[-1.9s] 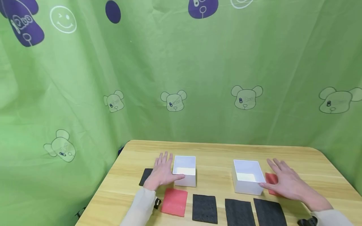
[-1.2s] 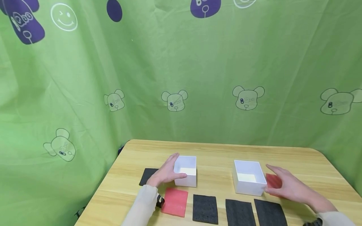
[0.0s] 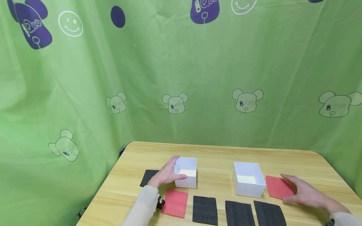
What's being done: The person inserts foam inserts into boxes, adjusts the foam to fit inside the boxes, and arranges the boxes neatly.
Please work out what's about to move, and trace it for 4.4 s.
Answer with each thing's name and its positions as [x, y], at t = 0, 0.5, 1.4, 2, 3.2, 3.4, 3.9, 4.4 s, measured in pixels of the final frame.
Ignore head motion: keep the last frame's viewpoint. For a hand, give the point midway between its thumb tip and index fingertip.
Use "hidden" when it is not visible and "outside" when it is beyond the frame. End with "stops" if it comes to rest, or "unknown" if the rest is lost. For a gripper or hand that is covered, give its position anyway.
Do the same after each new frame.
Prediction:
red square foam insert: [281, 188] [280, 188] [281, 188] [284, 183] [277, 171] [272, 169] [260, 165] [248, 161]
right hand: [288, 185] [286, 185] [287, 187] [291, 183] [283, 169] [278, 168] [266, 164] [254, 160]

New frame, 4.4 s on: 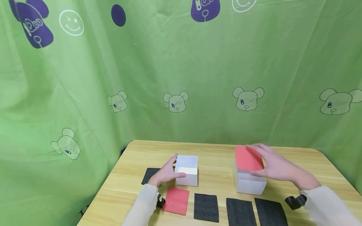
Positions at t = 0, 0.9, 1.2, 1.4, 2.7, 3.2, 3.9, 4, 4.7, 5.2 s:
red square foam insert: [249, 158] [227, 156] [221, 157] [218, 157] [196, 163] [191, 164] [187, 164] stops
right hand: [255, 158] [234, 156] [227, 156] [224, 157] [205, 161] [201, 163] [196, 163] stops

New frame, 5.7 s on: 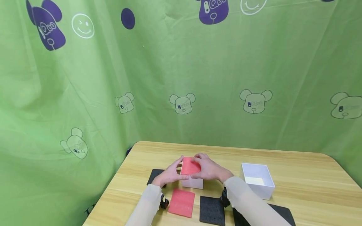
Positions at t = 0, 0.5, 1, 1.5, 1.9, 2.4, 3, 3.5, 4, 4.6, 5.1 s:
right hand: [199, 167] [199, 168] [200, 167] [203, 167] [196, 167] [193, 167] [192, 168] [191, 167] [190, 166] [192, 163] [193, 162]

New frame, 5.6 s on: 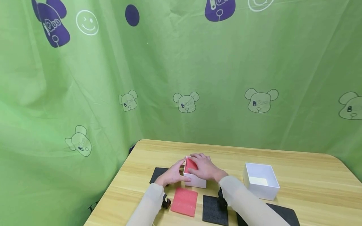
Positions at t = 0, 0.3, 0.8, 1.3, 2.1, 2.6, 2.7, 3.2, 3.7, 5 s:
right hand: [196, 162] [200, 161] [209, 162] [209, 163] [210, 164] [212, 157] [211, 156] [211, 161] [211, 165] [210, 167]

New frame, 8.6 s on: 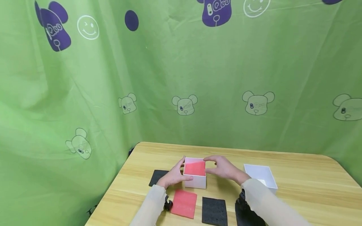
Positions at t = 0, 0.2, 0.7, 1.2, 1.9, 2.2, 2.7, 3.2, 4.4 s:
black square foam insert: [288, 213] [288, 213] [288, 213] [288, 213] [288, 213] [288, 213] [288, 213] [280, 216] [282, 214]
right hand: [212, 164] [210, 166] [209, 168] [210, 166] [245, 177] [262, 194] [283, 216] [281, 215] [284, 217]

